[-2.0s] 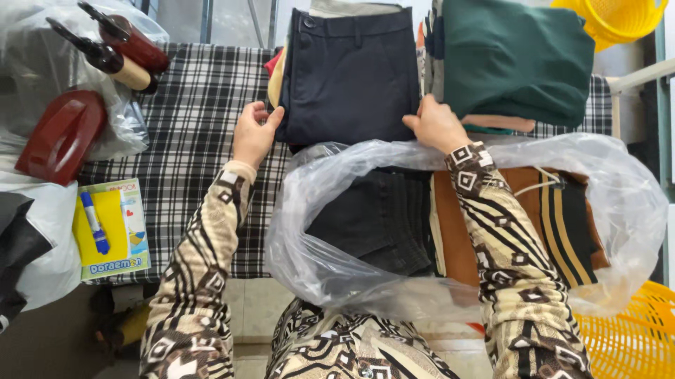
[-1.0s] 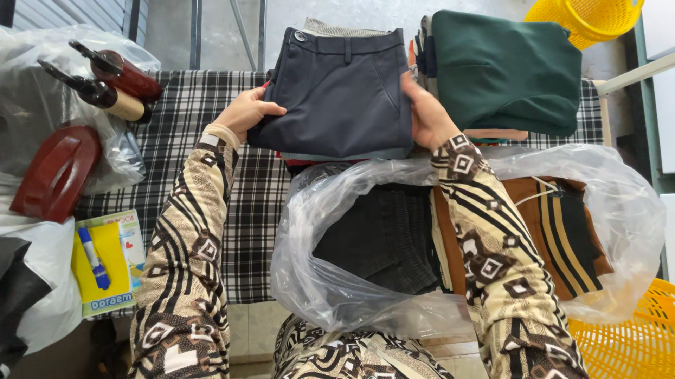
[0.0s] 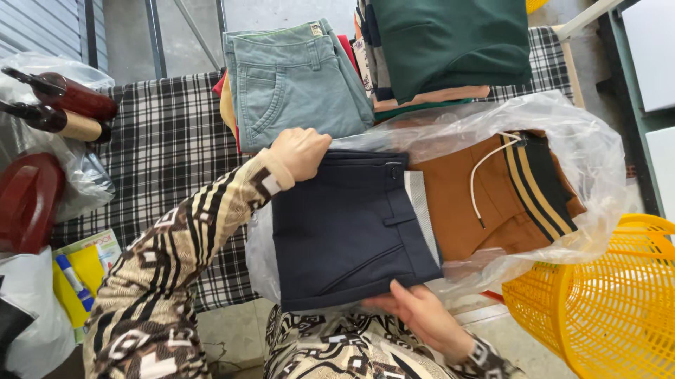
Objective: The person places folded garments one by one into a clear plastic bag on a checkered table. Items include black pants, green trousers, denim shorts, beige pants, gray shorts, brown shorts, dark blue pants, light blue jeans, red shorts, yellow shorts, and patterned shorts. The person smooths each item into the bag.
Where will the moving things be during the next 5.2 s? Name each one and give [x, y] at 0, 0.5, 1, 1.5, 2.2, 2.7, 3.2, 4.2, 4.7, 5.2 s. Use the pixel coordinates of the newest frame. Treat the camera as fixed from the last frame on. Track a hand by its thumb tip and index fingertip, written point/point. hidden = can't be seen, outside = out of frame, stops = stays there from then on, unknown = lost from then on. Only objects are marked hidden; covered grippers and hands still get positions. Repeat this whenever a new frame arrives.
dark blue folded pants: [350, 230] [334, 219] [339, 208] [341, 210] [335, 225] [328, 220] [332, 226] [350, 220] [353, 215] [348, 200]
clear plastic bag: [443, 200] [443, 200] [439, 215] [441, 217] [440, 210] [415, 205] [416, 204] [429, 197] stops
left hand: [313, 159]/[317, 151] [311, 156]/[296, 143] [330, 300]/[312, 281] [317, 306]/[313, 307] [258, 199]/[254, 191] [216, 179]/[216, 179] [278, 157]/[263, 136] [314, 104]/[313, 98] [271, 142]/[255, 80] [356, 246]/[344, 202]
right hand: [394, 281]/[375, 297] [325, 296]/[296, 263] [353, 259]/[327, 245] [372, 272]/[330, 261] [301, 185]/[286, 153] [302, 240]/[279, 203] [326, 237]/[302, 206] [353, 245]/[332, 209] [342, 234]/[322, 197] [328, 231]/[299, 201]

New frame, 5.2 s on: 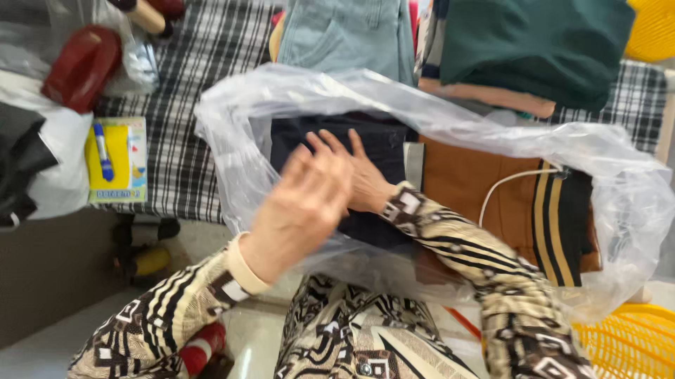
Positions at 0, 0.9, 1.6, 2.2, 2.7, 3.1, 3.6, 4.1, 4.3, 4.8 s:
dark blue folded pants: [353, 174] [335, 204] stops
light blue folded jeans: [348, 37] [348, 37] [348, 37] [348, 36] [348, 33] [359, 23] outside [367, 193] [356, 212] [380, 235]
left hand: [333, 206]/[335, 156] [299, 224]/[316, 188] [307, 189]/[322, 159] [290, 82]/[273, 71] [296, 50]/[292, 64] outside/[314, 20] outside [287, 162]/[326, 123] [313, 163]/[340, 142] [321, 232]/[319, 194]
right hand: [321, 193]/[305, 153] [362, 245]/[346, 181] [361, 203]/[348, 174] [387, 84]/[400, 77] [339, 82]/[347, 54] [337, 50]/[335, 22] [368, 83]/[361, 64] [539, 180]/[459, 155] [462, 218]/[437, 198] [464, 218]/[453, 188]

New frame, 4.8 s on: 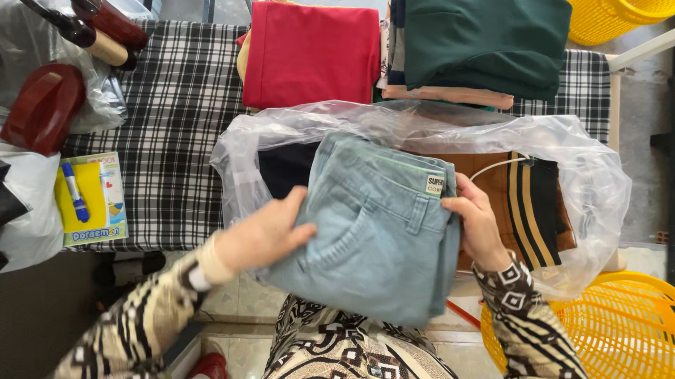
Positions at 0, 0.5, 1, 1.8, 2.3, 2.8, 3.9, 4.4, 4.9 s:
light blue folded jeans: [369, 230] [337, 196] [322, 184] [320, 171] [321, 181] [337, 186] [320, 183] [321, 190] [315, 200]
clear plastic bag: [454, 198] [454, 198] [454, 198] [385, 183] [385, 183] [421, 186] [413, 184] stops
left hand: [312, 233]/[305, 196] [287, 216]/[269, 191] [277, 200]/[260, 173] [273, 257]/[270, 254] [289, 258]/[275, 242] [335, 242]/[351, 169] [309, 251]/[320, 176] [299, 254]/[321, 179] [315, 203]/[315, 146]
right hand: [447, 202]/[433, 175] [376, 143]/[365, 130] [327, 214]/[318, 177] [324, 235]/[301, 200] [302, 249]/[288, 237] [385, 139]/[373, 98] [363, 254]/[347, 198] [358, 252]/[347, 197] [353, 212]/[350, 173]

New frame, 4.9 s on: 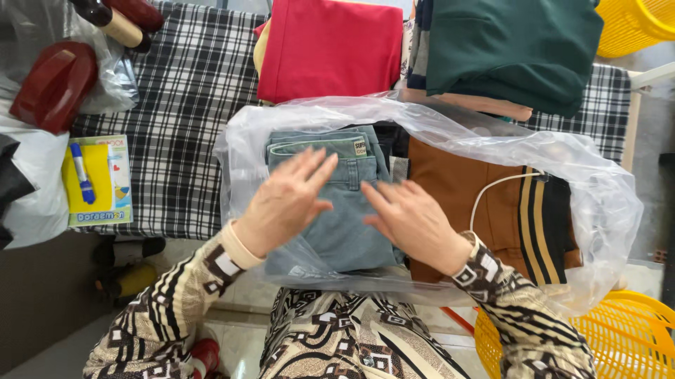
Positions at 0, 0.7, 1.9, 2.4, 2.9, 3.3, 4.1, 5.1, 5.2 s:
red folded shorts: [332, 51] [332, 51] [341, 29] [349, 43] [328, 44] [360, 206] [341, 204] [337, 174] [335, 174]
left hand: [328, 213]/[332, 157] [293, 124]/[292, 127] [271, 19]/[293, 53] [295, 32]/[301, 37] [256, 33]/[271, 13] [309, 118]/[340, 114] [327, 133]/[343, 128] [303, 261]/[305, 250] [302, 263]/[302, 254]
right hand: [366, 225]/[364, 184] [343, 129]/[350, 124] [308, 50]/[313, 29] [360, 56]/[323, 69] [378, 66]/[389, 47] [430, 271]/[393, 239] [346, 294]/[348, 243] [350, 243]/[328, 211] [346, 246]/[325, 213]

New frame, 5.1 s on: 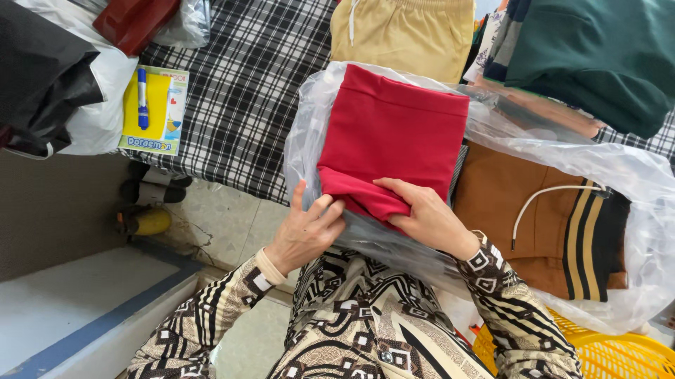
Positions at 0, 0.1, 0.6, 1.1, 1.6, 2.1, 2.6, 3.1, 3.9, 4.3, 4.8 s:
red folded shorts: [392, 145] [392, 144] [397, 150] [394, 162] [389, 165] [392, 172] [375, 179] [381, 174] [374, 181] stops
clear plastic bag: [475, 195] [476, 197] [478, 200] [475, 201] [478, 200] [479, 212] [478, 200] [490, 204] [493, 193] [472, 199] [456, 197]
left hand: [336, 227]/[341, 217] [335, 229]/[337, 220] [332, 234]/[327, 231] [342, 252]/[325, 235] [347, 195]/[350, 131] [336, 87]/[350, 56] [355, 77]/[361, 13] [391, 38]/[385, 37] [338, 109]/[330, 81] [317, 60]/[318, 57] [342, 35]/[344, 40]
right hand: [391, 217]/[376, 181] [387, 219]/[373, 180] [393, 239]/[376, 183] [384, 272]/[352, 221] [428, 214]/[456, 175] [379, 199]/[386, 149] [361, 190]/[369, 147] [366, 197]/[376, 152] [400, 156]/[414, 115] [373, 100]/[372, 94] [403, 47]/[394, 66]

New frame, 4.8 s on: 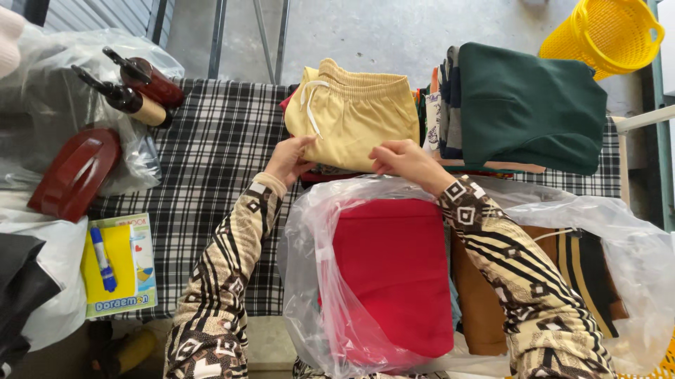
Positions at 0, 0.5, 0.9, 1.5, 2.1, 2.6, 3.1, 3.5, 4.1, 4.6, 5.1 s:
yellow drawstring shorts: [353, 118] [353, 107] [354, 111] [428, 112] [516, 319] [553, 304] [575, 309] [543, 287] [559, 290] [556, 286] [556, 296]
clear plastic bag: [469, 279] [469, 279] [469, 279] [469, 279] [469, 279] [469, 279] [504, 297] [493, 291] [480, 282] [500, 285] [552, 321]
left hand: [311, 138]/[312, 138] [311, 125]/[311, 116] [304, 123]/[304, 121] [345, 103]/[350, 65] [505, 264]/[522, 236] [521, 230]/[570, 205] [562, 333]/[605, 313] [549, 347]/[589, 314] [575, 329]/[612, 265] [569, 316]/[606, 258] [434, 235]/[436, 184]
right hand: [377, 148]/[371, 160] [418, 131]/[398, 131] [442, 112]/[411, 115] [491, 201]/[510, 147] [562, 374]/[564, 348] [580, 357]/[574, 334] outside/[618, 354] outside [631, 249]/[667, 213] [668, 249]/outside [605, 353]/[607, 308]

